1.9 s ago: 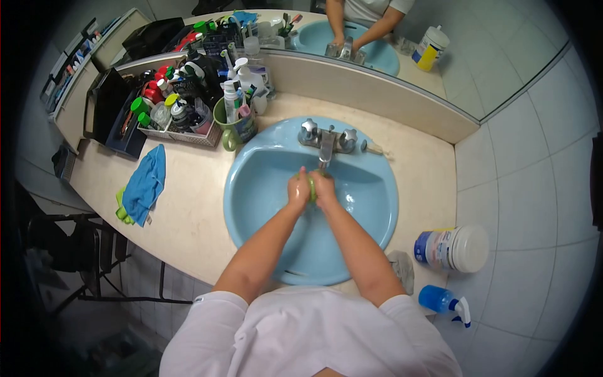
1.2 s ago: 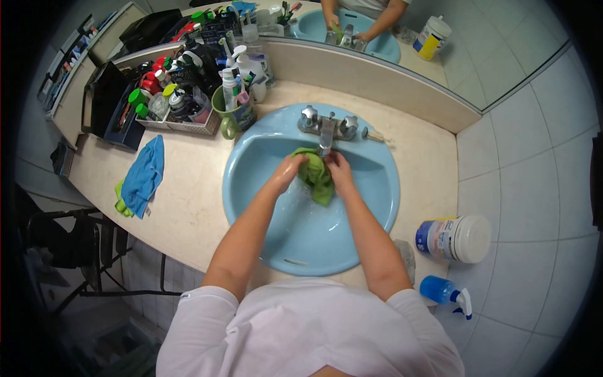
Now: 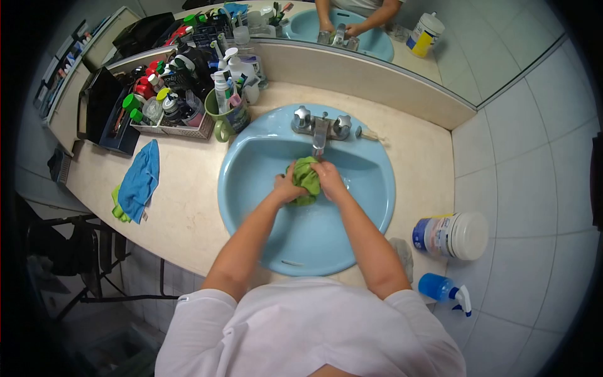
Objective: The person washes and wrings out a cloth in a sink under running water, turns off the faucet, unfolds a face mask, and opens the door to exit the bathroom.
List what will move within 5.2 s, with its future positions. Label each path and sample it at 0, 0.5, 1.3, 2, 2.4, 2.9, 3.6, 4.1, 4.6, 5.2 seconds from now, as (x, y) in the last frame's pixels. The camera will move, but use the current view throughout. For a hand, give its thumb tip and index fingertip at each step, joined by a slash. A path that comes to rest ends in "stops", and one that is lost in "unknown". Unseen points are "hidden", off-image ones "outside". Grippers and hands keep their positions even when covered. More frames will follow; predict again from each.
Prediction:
green cleaning cloth: (305, 179) (311, 171) (302, 171) (306, 182) (314, 183) (301, 172) (313, 178) (300, 169) (294, 193) (287, 192)
left hand: (307, 187)/(291, 167) (301, 165)/(305, 165) (287, 161)/(290, 160) (291, 167)/(286, 159) (312, 180)/(306, 169) (270, 157)/(280, 155) (304, 165)/(309, 171) (282, 153)/(289, 147) (288, 180)/(288, 176) (282, 179)/(280, 175)
right hand: (316, 164)/(312, 165) (320, 156)/(321, 156) (312, 169)/(319, 168) (325, 165)/(329, 163) (330, 154)/(329, 153) (323, 167)/(319, 161) (322, 157)/(324, 165) (328, 166)/(328, 160) (310, 177)/(311, 169) (297, 186)/(299, 181)

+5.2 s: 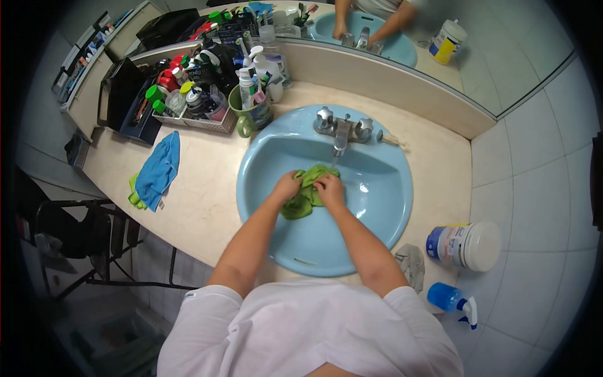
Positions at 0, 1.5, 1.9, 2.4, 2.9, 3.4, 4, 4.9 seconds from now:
green cleaning cloth: (305, 191) (329, 175) (326, 179) (325, 173) (333, 182) (341, 184) (322, 192) (331, 186)
left hand: (301, 178)/(300, 173) (319, 158)/(333, 163) (319, 162)/(335, 173) (313, 155)/(324, 164) (332, 163)/(333, 167) (353, 160)/(348, 164) (317, 167)/(322, 172) (328, 162)/(330, 165)
right hand: (316, 185)/(318, 181) (333, 176)/(343, 161) (324, 167)/(331, 163) (324, 157)/(329, 160) (349, 156)/(345, 157) (367, 133)/(361, 118) (360, 133)/(368, 126) (359, 124)/(366, 122)

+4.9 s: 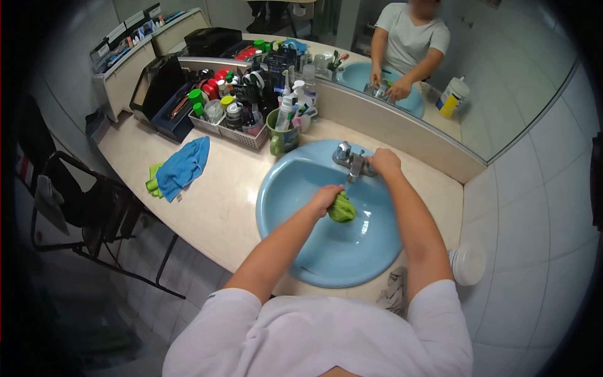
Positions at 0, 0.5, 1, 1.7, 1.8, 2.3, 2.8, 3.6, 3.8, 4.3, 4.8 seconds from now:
left hand: (342, 186)/(343, 189) (355, 183)/(354, 187) (352, 186)/(352, 189) (346, 185)/(350, 188) (345, 185)/(348, 189) (345, 185)/(350, 189) (346, 187)/(350, 190) (340, 181)/(345, 184) (345, 190)/(349, 196) (351, 220)/(348, 220) (320, 253)/(315, 238)
right hand: (371, 159)/(376, 158) (379, 165)/(370, 163) (367, 165)/(374, 157) (370, 169)/(374, 155) (368, 168)/(378, 159) (369, 167)/(377, 156) (365, 149)/(369, 135) (379, 184)/(377, 183) (358, 206)/(351, 205) (340, 209)/(336, 206) (320, 220)/(303, 222)

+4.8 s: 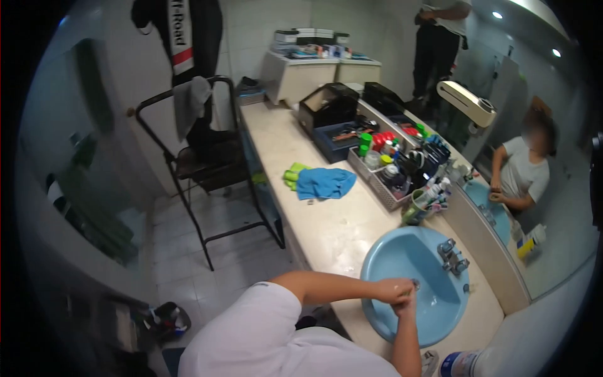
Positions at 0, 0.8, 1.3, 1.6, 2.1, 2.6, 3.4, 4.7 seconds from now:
left hand: (407, 303)/(408, 291) (348, 291)/(350, 272) (197, 343)/(197, 344) (191, 332)/(195, 334) (196, 322)/(198, 326) (202, 88)/(204, 70) (196, 2)/(195, 0) (231, 131)/(237, 129)
right hand: (414, 282)/(402, 277) (369, 298)/(382, 277) (281, 336)/(285, 328) (204, 298)/(210, 290) (230, 320)/(236, 313) (453, 265)/(463, 267) (465, 259)/(463, 251) (464, 257)/(466, 263)

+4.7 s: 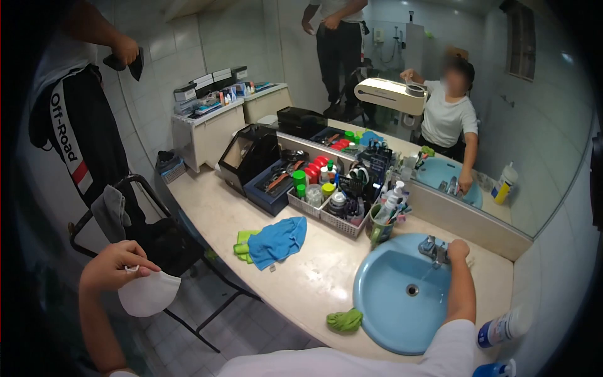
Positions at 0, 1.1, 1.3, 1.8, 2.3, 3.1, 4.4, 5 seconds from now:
green cleaning cloth: (345, 320) (345, 320) (345, 320) (345, 320) (345, 320) (345, 320) outside (129, 357)
chrome faucet knob: (450, 253) (442, 289) (442, 289) (442, 289) (442, 289) (442, 289) hidden hidden
white face mask: (149, 292) outside outside hidden hidden hidden hidden hidden
left hand: (151, 278)/(155, 270) outside outside unknown
right hand: (449, 244)/(454, 247) outside outside unknown

